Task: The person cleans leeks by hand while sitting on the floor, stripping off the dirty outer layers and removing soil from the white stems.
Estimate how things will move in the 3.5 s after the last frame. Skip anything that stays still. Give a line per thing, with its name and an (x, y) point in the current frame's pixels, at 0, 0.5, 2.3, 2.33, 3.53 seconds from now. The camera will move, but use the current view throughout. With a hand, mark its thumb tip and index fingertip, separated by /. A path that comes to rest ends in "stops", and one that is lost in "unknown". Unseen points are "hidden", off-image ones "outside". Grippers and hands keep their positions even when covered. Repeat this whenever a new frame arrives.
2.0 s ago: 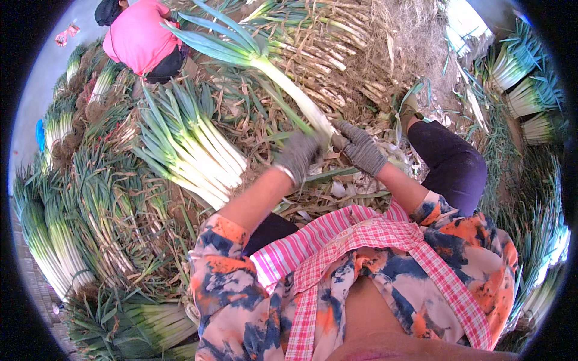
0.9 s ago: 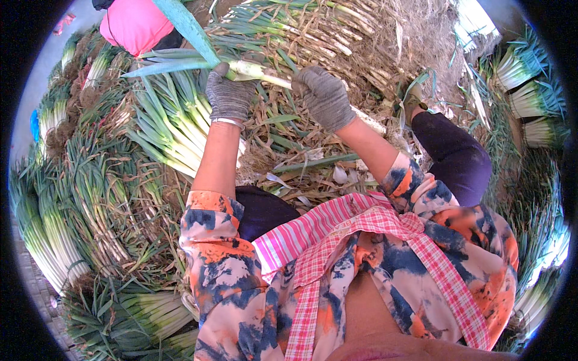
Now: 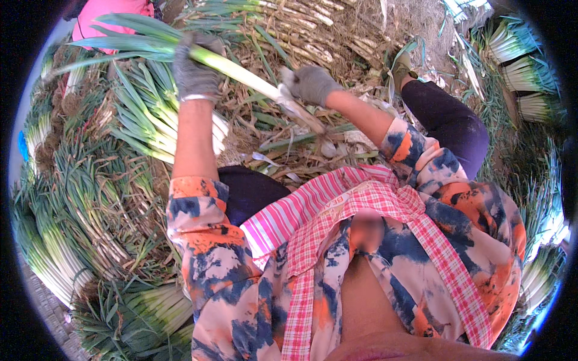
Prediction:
leek with white stem and green leaves: (210, 59) (195, 85) (184, 121) (186, 116) hidden
left hand: (191, 36)/(193, 38) (139, 66)/(155, 55) (187, 110)/(174, 110) (189, 110)/(177, 111) (230, 123)/(210, 124)
right hand: (288, 87)/(297, 85) (363, 110)/(360, 103) (229, 169)/(224, 163) (231, 171)/(226, 164) outside

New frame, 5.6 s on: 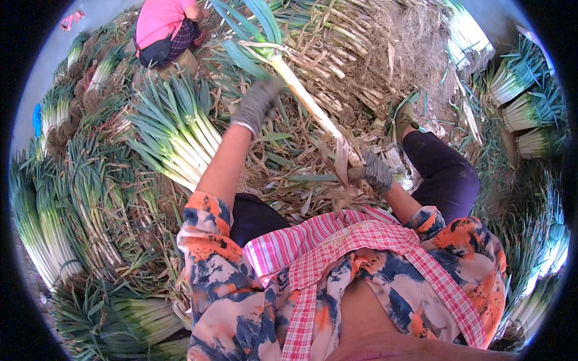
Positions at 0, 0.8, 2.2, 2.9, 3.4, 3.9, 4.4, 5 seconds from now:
leek with white stem and green leaves: (284, 70) (277, 81) (303, 91) (298, 94) (292, 96) (286, 99) stops
left hand: (282, 89)/(282, 90) (262, 73)/(270, 82) (282, 90)/(283, 82) (260, 72)/(277, 83) (271, 74)/(273, 76) (266, 76)/(267, 78) (258, 75)/(257, 80) (263, 77)/(265, 80)
right hand: (350, 172)/(345, 157) (359, 162)/(351, 152) (313, 102)/(319, 93) (317, 120)/(319, 106) (293, 90)/(295, 88) (294, 100)/(296, 93) (295, 118)/(295, 109) (286, 82)/(293, 81)

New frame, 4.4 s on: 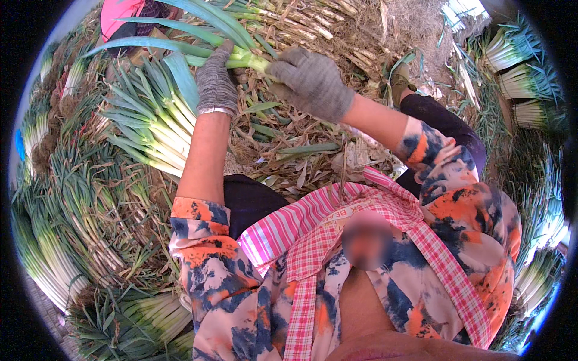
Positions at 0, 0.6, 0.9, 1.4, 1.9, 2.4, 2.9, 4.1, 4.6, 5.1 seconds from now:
leek with white stem and green leaves: (262, 66) (264, 66) (254, 66) (254, 46) (235, 29) (247, 59) (233, 82) (204, 39) (284, 28) (192, 49)
left hand: (228, 42)/(229, 48) (234, 44)/(237, 48) (219, 45)/(224, 48) (244, 43)/(248, 51) (321, 111)/(318, 99) (241, 43)/(238, 49) (193, 45)/(197, 46) (248, 62)/(249, 69) (299, 87)/(297, 90) (200, 63)/(212, 59)
right hand: (276, 88)/(276, 77) (261, 47)/(271, 43) (332, 37)/(331, 41) (315, 112)/(322, 100) (315, 103)/(318, 87) (319, 102)/(330, 85) (282, 112)/(272, 96) (271, 130)/(268, 104) (286, 1)/outside (351, 61)/(348, 58)

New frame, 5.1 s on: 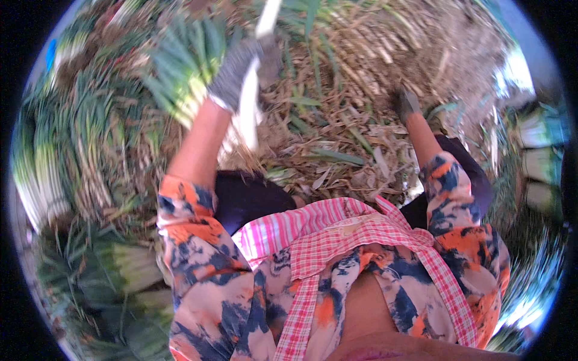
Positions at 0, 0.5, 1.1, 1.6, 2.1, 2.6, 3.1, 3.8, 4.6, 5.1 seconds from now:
leek with white stem and green leaves: (267, 18) (103, 41) hidden hidden hidden hidden hidden hidden hidden hidden
leek with white stem and green leaves: hidden hidden hidden hidden outside (355, 4) (387, 23) (305, 32) (323, 7) (341, 5)
left hand: (270, 35)/(282, 35) (117, 40)/(110, 48) (201, 110)/(190, 108) (211, 112)/(190, 112) (213, 118)/(193, 114) (216, 117)/(198, 114) (317, 20)/(313, 26) outside (319, 11)/(319, 20) (331, 28)/(334, 27)
right hand: (400, 88)/(397, 84) (368, 105)/(366, 103) (343, 123)/(341, 126) (387, 55)/(388, 49) (427, 28)/(428, 20) (388, 55)/(391, 57) (426, 159)/(424, 145) (373, 166)/(369, 154) (386, 155)/(386, 143) (417, 129)/(415, 120)

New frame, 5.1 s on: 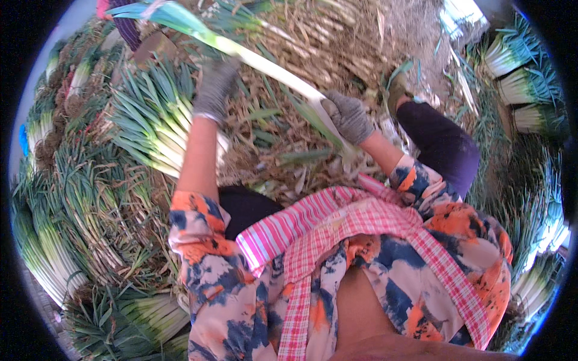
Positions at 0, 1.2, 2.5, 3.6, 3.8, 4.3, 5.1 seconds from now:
leek with white stem and green leaves: (237, 51) (171, 135) (184, 106) (182, 115) (174, 107) (200, 53) (310, 43)
left hand: (236, 70)/(239, 67) (119, 128)/(126, 125) (131, 94)/(137, 100) (120, 108)/(129, 107) (129, 95)/(139, 98) (239, 68)/(233, 72) (302, 84)/(282, 75)
right hand: (322, 106)/(322, 100) (401, 167)/(396, 162) (269, 92)/(274, 89) (328, 100)/(325, 100) (313, 137)/(305, 105) (236, 56)/(248, 26) outside

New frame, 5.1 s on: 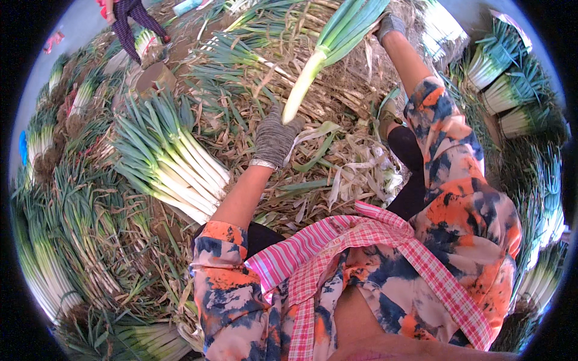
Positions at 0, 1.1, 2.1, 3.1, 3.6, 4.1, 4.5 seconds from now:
leek with white stem and green leaves: (305, 79) (301, 92) (269, 96) (191, 138) (221, 122) (215, 127) (190, 128)
left hand: (299, 119)/(281, 110) (299, 105)/(307, 110) (280, 110)/(280, 116) (156, 112)/(164, 103) (192, 95)/(201, 85) (177, 95)/(182, 88) (151, 106)/(161, 95)
right hand: outside (331, 52)/(331, 46) (397, 64)/(398, 64) (320, 205)/(308, 195) (222, 107)/(225, 98) (233, 122)/(230, 113) (329, 195)/(317, 180)

